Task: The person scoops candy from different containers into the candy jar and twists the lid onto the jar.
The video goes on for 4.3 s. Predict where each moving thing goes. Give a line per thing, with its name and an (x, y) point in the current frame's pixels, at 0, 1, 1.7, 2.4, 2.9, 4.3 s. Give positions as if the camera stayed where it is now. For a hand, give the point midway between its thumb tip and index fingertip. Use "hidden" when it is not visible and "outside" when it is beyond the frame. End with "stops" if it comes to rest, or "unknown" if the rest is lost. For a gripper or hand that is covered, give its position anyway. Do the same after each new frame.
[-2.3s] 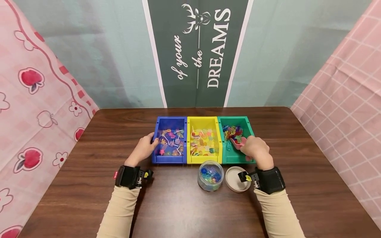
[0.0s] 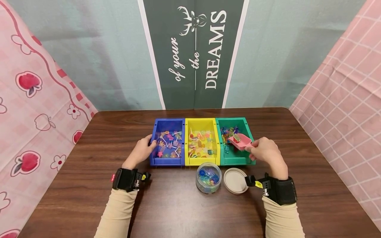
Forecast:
pink plastic scoop: (242, 142) (242, 142) (241, 143) (238, 150) (235, 159) (229, 168)
right hand: (253, 152) (254, 151) (255, 153) (256, 158) (251, 166) (244, 173)

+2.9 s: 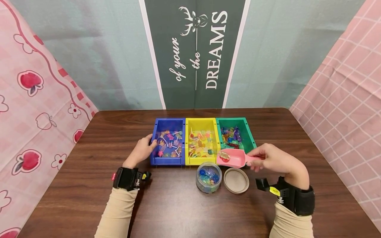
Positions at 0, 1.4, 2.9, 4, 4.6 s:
pink plastic scoop: (235, 159) (229, 168) (236, 163) (245, 150) (240, 151)
right hand: (251, 166) (244, 173) (251, 168) (258, 153) (252, 154)

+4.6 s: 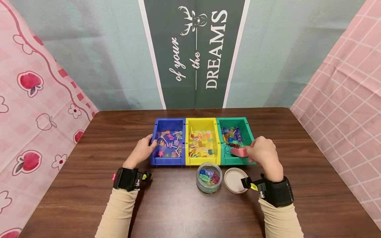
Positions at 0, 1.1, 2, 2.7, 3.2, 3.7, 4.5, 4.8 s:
pink plastic scoop: (240, 151) (238, 142) (238, 141) (241, 136) (241, 136) (239, 136) (237, 137) (236, 141)
right hand: (253, 154) (246, 152) (247, 151) (249, 147) (250, 145) (250, 143) (251, 147) (251, 150)

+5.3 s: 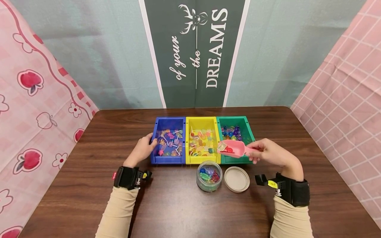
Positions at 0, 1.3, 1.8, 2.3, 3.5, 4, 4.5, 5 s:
pink plastic scoop: (235, 149) (230, 165) (231, 166) (231, 165) (245, 157) (247, 151) (244, 149) (241, 149)
right hand: (251, 157) (245, 170) (245, 169) (246, 169) (261, 163) (262, 157) (255, 155) (254, 155)

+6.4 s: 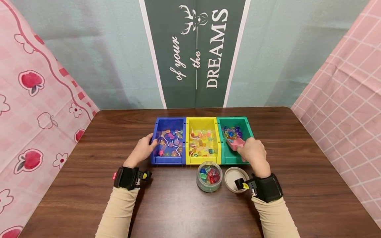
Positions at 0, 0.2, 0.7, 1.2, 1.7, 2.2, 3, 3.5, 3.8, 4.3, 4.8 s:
pink plastic scoop: (236, 143) (235, 142) (235, 139) (235, 140) (238, 140) (238, 137) (241, 137) (243, 137) (242, 139) (240, 142) (235, 149)
right hand: (246, 152) (244, 151) (244, 149) (244, 150) (247, 147) (249, 144) (251, 144) (255, 145) (256, 148) (255, 152) (252, 158)

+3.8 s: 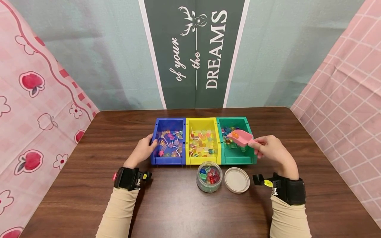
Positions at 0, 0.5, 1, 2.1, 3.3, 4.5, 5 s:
pink plastic scoop: (242, 139) (239, 142) (235, 149) (230, 165) (229, 165) (240, 164) (247, 156)
right hand: (255, 148) (254, 152) (252, 158) (245, 172) (245, 169) (256, 168) (262, 160)

